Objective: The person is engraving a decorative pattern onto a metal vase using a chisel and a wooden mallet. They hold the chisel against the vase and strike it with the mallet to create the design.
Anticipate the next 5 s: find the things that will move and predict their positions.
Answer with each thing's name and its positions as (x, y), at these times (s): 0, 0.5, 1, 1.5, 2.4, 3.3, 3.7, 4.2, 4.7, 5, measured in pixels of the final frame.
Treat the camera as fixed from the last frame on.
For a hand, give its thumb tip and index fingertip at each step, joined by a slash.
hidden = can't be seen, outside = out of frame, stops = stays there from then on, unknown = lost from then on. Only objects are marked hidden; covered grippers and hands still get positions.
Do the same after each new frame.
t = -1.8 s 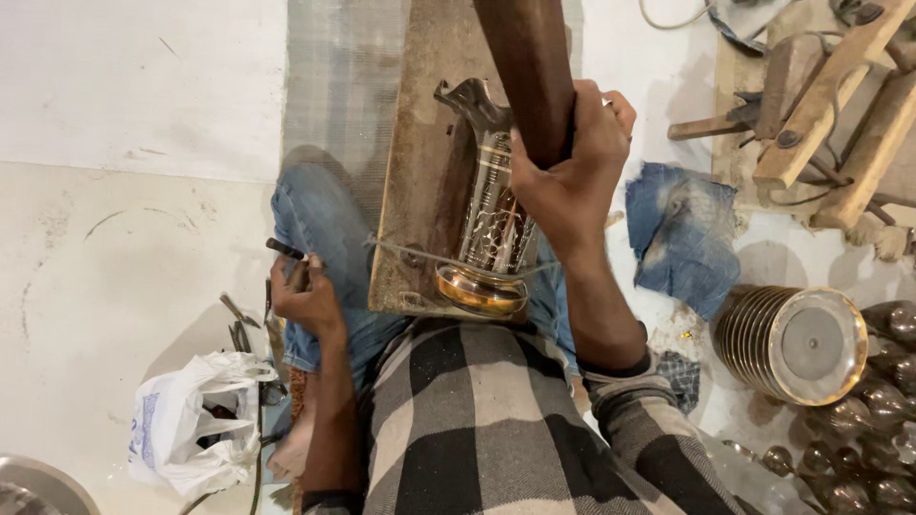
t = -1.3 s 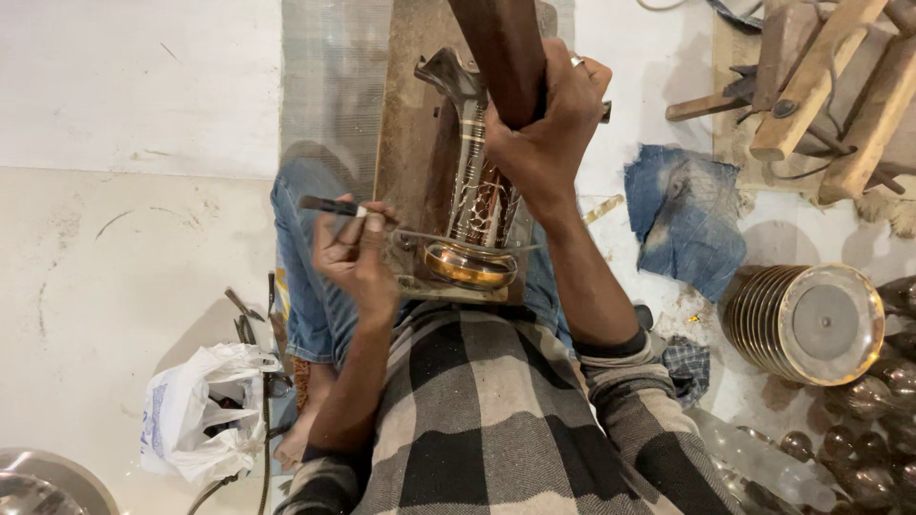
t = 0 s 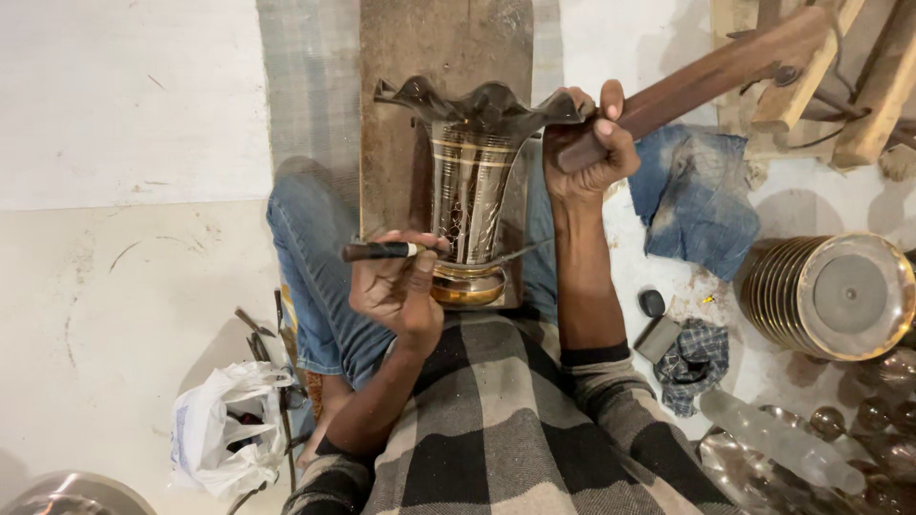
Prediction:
small dark chisel: (394, 250) (451, 230) (472, 264) (483, 262) (478, 267) (539, 260) (560, 256) (570, 251) (576, 246) (565, 248)
long wooden mallet stick: (687, 89) (651, 135) (534, 265) (563, 288) (606, 266) (649, 260) (709, 257) (716, 253) (709, 246) (718, 253)
left hand: (425, 252)/(400, 233) (463, 246)/(462, 213) (433, 295)/(476, 237) (433, 286)/(476, 240) (452, 300)/(482, 248) (496, 289)/(532, 240) (503, 269)/(550, 235) (509, 259)/(563, 229) (516, 258)/(576, 229) (511, 259)/(566, 227)
right hand: (610, 103)/(620, 91) (563, 168)/(597, 135) (546, 325)/(554, 307) (589, 338)/(594, 325) (601, 298)/(604, 282) (646, 296)/(656, 293) (661, 290)/(701, 307) (679, 286)/(691, 280) (715, 286)/(732, 275) (715, 280)/(716, 254)

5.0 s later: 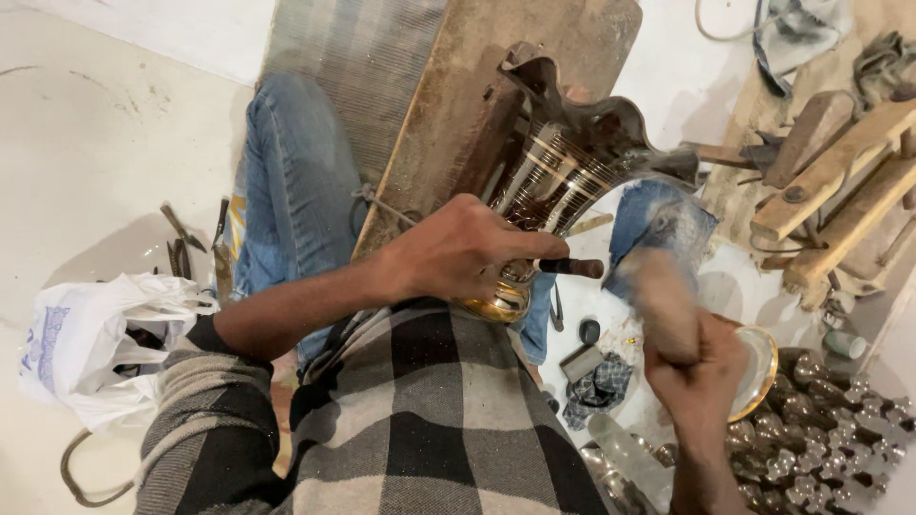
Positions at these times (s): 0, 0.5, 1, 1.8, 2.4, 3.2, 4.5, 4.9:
small dark chisel: (555, 265) (524, 270) (510, 257) (506, 235) hidden hidden (486, 226) (474, 234)
long wooden mallet stick: (666, 308) (663, 313) (632, 316) (627, 292) (616, 270) (624, 240) (591, 269) (520, 219)
left hand: (497, 254)/(565, 246) (470, 255)/(527, 251) (470, 241)/(521, 241) (483, 231)/(532, 225) (481, 208)/(522, 221) (500, 195)/(515, 197) (471, 233)/(488, 199) (432, 250)/(482, 209)
right hand: (654, 329)/(663, 309) (644, 333)/(663, 312) (651, 356)/(667, 323) (662, 348)/(673, 326) (656, 308)/(667, 299) (674, 275)/(679, 268) (513, 312)/(525, 308) (546, 313)/(565, 287)

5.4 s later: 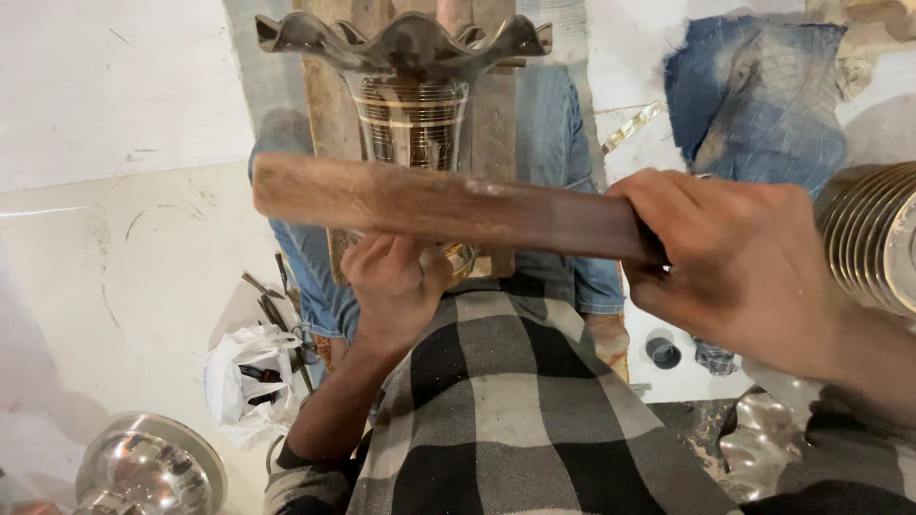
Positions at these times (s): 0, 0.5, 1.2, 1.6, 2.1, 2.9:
long wooden mallet stick: (465, 209) (394, 189) (313, 168) (372, 197) (364, 189) (303, 230)
left hand: (427, 248)/(431, 212) (421, 253)/(426, 225) (414, 252)/(422, 233) (404, 249)/(416, 221) (395, 256)/(406, 220) (420, 260)/(404, 243)
right hand: (628, 253)/(629, 207) (596, 239)/(601, 213) (577, 216)/(580, 196) (588, 241)/(588, 191) (568, 256)/(555, 209) (564, 247)/(566, 205)

